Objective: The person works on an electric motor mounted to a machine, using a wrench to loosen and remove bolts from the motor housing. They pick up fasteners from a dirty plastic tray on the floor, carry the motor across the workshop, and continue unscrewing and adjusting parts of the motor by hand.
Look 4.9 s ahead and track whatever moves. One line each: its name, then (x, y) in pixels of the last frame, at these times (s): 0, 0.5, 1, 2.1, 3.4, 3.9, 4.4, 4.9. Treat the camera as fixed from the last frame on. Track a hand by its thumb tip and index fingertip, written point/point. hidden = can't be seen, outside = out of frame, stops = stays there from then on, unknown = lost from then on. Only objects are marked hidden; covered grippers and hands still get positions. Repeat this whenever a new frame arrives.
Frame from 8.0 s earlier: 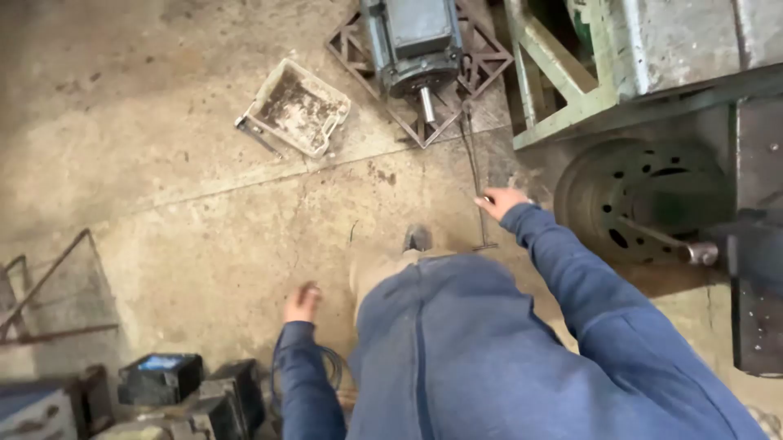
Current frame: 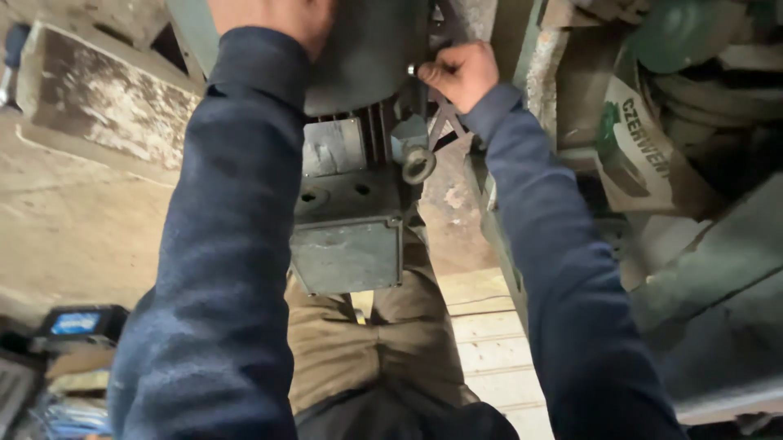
small silver socket wrench: (417, 71) (456, 204) (334, 339) (178, 423) outside outside hidden hidden
right hand: (417, 67)/(441, 79) (457, 214)/(463, 217) (341, 352)/(350, 333) (198, 433)/(187, 412) (335, 257)/(356, 292) outside outside outside

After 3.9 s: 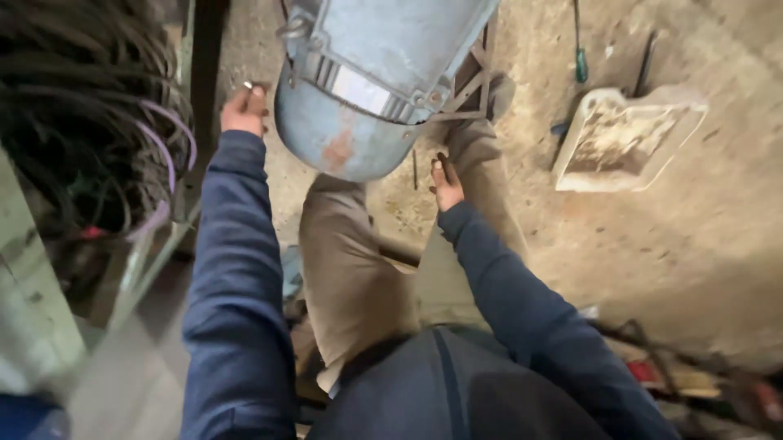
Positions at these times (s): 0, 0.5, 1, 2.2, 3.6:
left hand: (261, 91)/(264, 89) (281, 9)/outside outside (248, 11)/outside (206, 75)/(220, 66)
right hand: (442, 163)/(443, 153) (415, 128)/(411, 121) (403, 105)/(391, 95) (418, 92)/(395, 84) (418, 100)/(407, 88)

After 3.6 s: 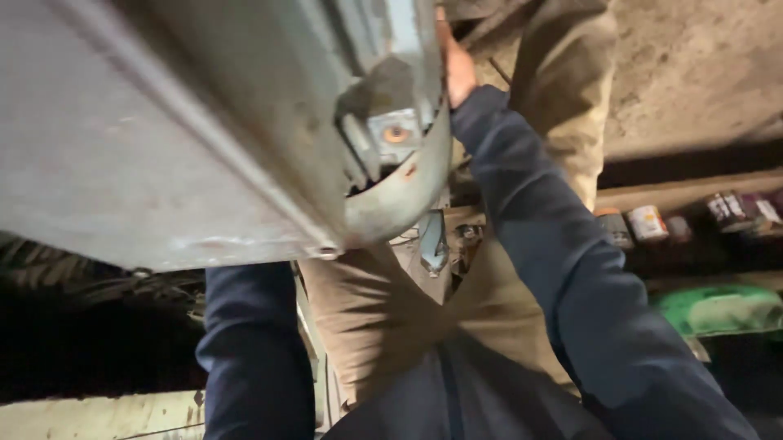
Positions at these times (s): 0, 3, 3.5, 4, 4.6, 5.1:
right hand: (436, 29)/(412, 18) outside outside outside (703, 120)/(701, 99) outside

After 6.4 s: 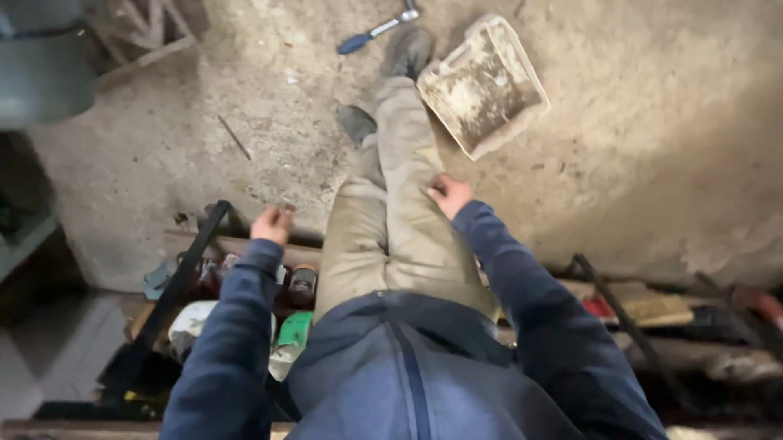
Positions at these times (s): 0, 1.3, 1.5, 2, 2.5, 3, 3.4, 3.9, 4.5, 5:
small silver socket wrench: (285, 211) (537, 223) (547, 227) (520, 233) (492, 249) (511, 241) (516, 238) (543, 198) (526, 72) (599, 1)
left hand: (291, 208)/(287, 205) (541, 225)/(534, 221) (557, 231)/(549, 223) (536, 233)/(533, 230) (505, 249)/(501, 247) (524, 243)/(523, 240) (528, 245)/(530, 237) (558, 203)/(544, 202) (544, 63)/(537, 83) outside
right hand: (428, 188)/(431, 183) (620, 178)/(618, 173) (594, 202)/(591, 196) (543, 237)/(541, 225) (578, 231)/(578, 218) (564, 223)/(565, 213) (565, 213)/(566, 207) (596, 194)/(594, 188) (694, 18)/(689, 12) outside

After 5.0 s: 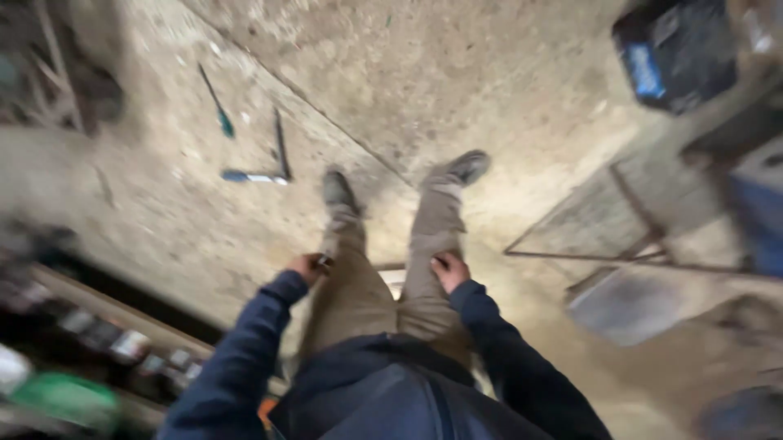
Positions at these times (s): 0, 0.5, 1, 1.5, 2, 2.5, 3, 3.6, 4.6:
dirty white plastic tray: (391, 280) (391, 280) (391, 280) (391, 280) (391, 280) (391, 280) (391, 280) (391, 280) (329, 297)
small silver socket wrench: (323, 262) (500, 210) (484, 167) (513, 162) (609, 139) (649, 195) (625, 241) (613, 253) hidden
left hand: (327, 264)/(329, 258) (489, 222)/(485, 222) (481, 174)/(472, 178) (526, 162)/(521, 168) (620, 140)/(618, 146) (656, 190)/(648, 193) (630, 233)/(632, 232) (609, 252)/(609, 246) outside
right hand: (431, 259)/(435, 254) (565, 234)/(570, 248) (646, 177)/(658, 185) (680, 83)/(703, 80) outside (731, 60)/(745, 54) (692, 97)/(700, 88) (518, 126)/(520, 103) (335, 375)/(339, 363)

